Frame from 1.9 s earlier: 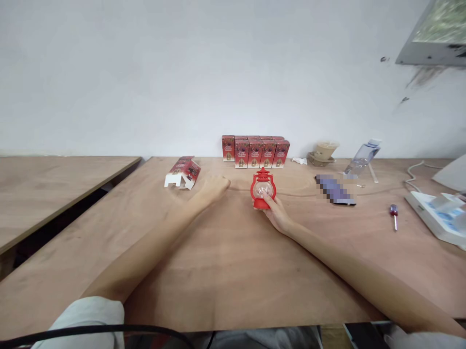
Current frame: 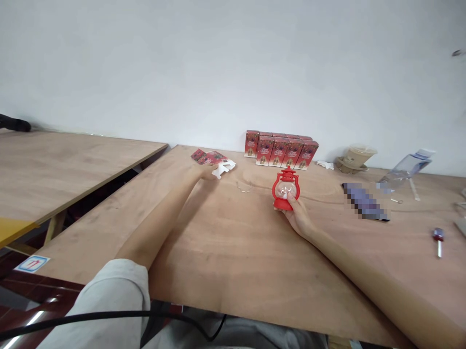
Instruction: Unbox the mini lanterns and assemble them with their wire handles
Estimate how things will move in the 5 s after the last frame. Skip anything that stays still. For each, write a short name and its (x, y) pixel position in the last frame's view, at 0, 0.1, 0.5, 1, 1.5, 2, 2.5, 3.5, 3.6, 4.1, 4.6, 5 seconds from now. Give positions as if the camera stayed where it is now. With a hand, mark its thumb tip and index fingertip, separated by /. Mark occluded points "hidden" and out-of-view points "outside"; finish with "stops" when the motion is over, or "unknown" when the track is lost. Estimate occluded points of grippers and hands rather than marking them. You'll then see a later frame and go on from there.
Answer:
red mini lantern: (285, 191) (285, 191) (284, 192) (284, 190) (282, 194) (284, 192) (283, 190) (299, 192) (298, 193) (296, 193) (285, 196) (275, 205)
thin wire handle: (245, 185) (245, 185) (245, 185) hidden hidden hidden hidden (264, 192) (262, 193) (259, 190) (256, 185) (256, 185)
small white battery cover: hidden hidden hidden hidden hidden (274, 199) (276, 198) (287, 194) (286, 195) (289, 194) (285, 208) (278, 221)
right hand: (288, 194)/(281, 196) (286, 195)/(281, 195) (280, 199)/(279, 192) (281, 198)/(277, 192) (278, 199)/(280, 188) (286, 192)/(284, 189) (288, 191)/(283, 188) (305, 184)/(299, 189) (305, 184)/(298, 190) (308, 183)/(297, 190) (294, 189)/(279, 192) (285, 198)/(269, 196)

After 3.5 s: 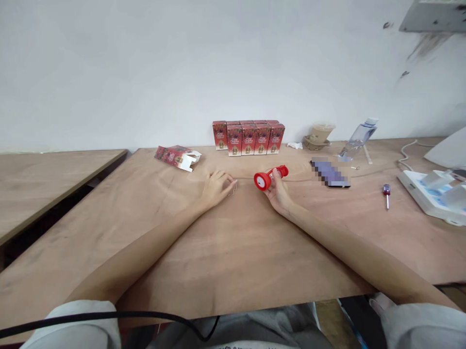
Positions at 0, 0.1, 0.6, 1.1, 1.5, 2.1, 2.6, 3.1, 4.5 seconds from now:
red mini lantern: (270, 177) (269, 179) (267, 179) (256, 184) (248, 196) (239, 193) (238, 189) (239, 191) (238, 195)
thin wire handle: (234, 185) (234, 186) (230, 184) (220, 181) (220, 181) hidden hidden hidden hidden
small white battery cover: (260, 181) (259, 183) (261, 182) (258, 197) (253, 210) (244, 198) hidden hidden (252, 192)
left hand: (235, 183)/(233, 185) (233, 182)/(231, 185) (229, 184)/(230, 185) (239, 194)/(246, 181) (246, 207)/(255, 197) (245, 203)/(243, 182) (240, 195)/(243, 179) (241, 199)/(243, 185) (243, 200)/(242, 188)
right hand: (274, 169)/(270, 175) (273, 169)/(269, 176) (275, 168)/(268, 176) (263, 176)/(251, 181) (255, 187)/(241, 187) (255, 207)/(243, 200) (258, 194)/(250, 182) (259, 193)/(252, 191) (256, 196)/(252, 197)

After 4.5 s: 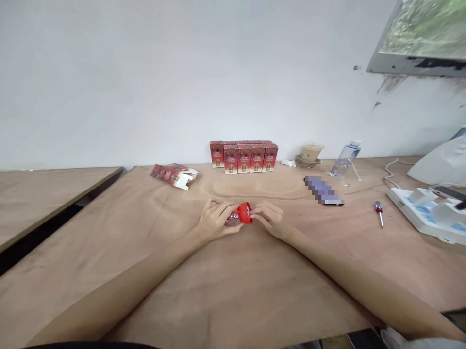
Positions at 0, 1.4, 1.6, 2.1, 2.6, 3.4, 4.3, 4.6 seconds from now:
red mini lantern: (236, 215) (238, 222) (237, 215) (205, 189) (219, 198) (222, 204) stops
small white battery cover: (250, 212) (254, 217) (257, 208) (225, 210) stops
left hand: (240, 221)/(239, 208) (243, 231)/(240, 218) (240, 223)/(236, 210) (218, 192)/(204, 184) (224, 201)/(219, 193) (227, 208)/(225, 197) (226, 206)/(225, 192) (228, 208)/(228, 192)
right hand: (254, 217)/(250, 217) (255, 218)/(247, 215) (257, 210)/(252, 209) (229, 207)/(225, 203) (230, 205)/(230, 205) (230, 204)/(231, 205) (234, 201)/(231, 191) (234, 202)/(231, 191)

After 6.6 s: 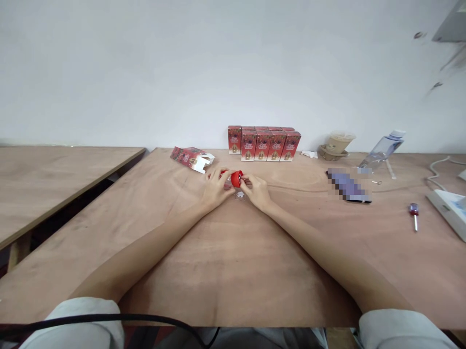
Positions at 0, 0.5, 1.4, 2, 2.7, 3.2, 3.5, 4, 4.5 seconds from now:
red mini lantern: (230, 179) (231, 180) (232, 178) (223, 173) (231, 178) (241, 171) stops
left hand: (233, 186)/(235, 172) (234, 187)/(236, 173) (233, 185)/(236, 172) (224, 180)/(227, 167) (233, 182)/(242, 181) (239, 173)/(245, 183) (243, 175)/(249, 182) (244, 192)/(257, 185) (259, 234)/(271, 216)
right hand: (243, 182)/(240, 181) (244, 181)/(242, 182) (243, 179)/(242, 180) (242, 189)/(241, 189) (248, 185)/(244, 185) (247, 199)/(250, 188) (243, 197)/(247, 188) (269, 160)/(264, 152) (252, 146)/(250, 138)

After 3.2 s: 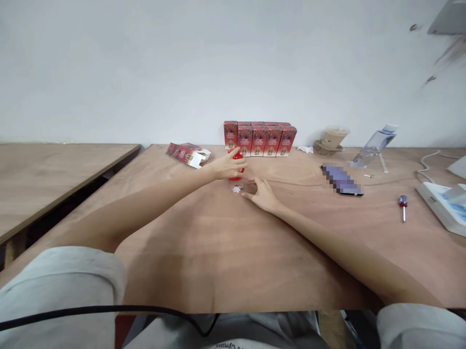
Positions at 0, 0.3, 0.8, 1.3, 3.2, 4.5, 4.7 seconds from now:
red printed lantern carton: (245, 141) (245, 141) (245, 141) (244, 139) (239, 191) (260, 209) (259, 203)
left hand: (235, 168)/(241, 179) (238, 170)/(244, 177) (239, 187)/(251, 180) (253, 227)/(266, 210) (219, 178)/(224, 184) (244, 238)/(239, 207) (244, 225)/(240, 195)
right hand: (243, 194)/(246, 183) (238, 192)/(242, 183) (264, 155)/(259, 147) (247, 141)/(245, 134) (281, 203)/(273, 195) (276, 200)/(274, 196) (285, 192)/(284, 189)

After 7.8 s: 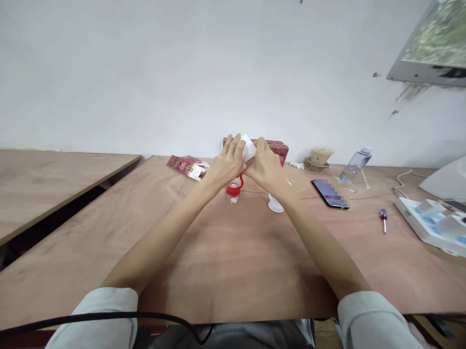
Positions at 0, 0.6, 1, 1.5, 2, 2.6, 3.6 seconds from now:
red printed lantern carton: (246, 149) (246, 148) (246, 145) (243, 151) (245, 158) (246, 158) (223, 120)
left hand: (242, 157)/(246, 141) (237, 156)/(244, 144) (239, 153)/(241, 144) (238, 157)/(236, 142) (239, 160)/(236, 154) (232, 153)/(241, 146) (216, 132)/(209, 128)
right hand: (242, 162)/(251, 152) (246, 159)/(252, 151) (245, 157)/(253, 137) (251, 161)/(241, 130) (242, 172)/(235, 146) (251, 164)/(242, 144) (260, 143)/(267, 117)

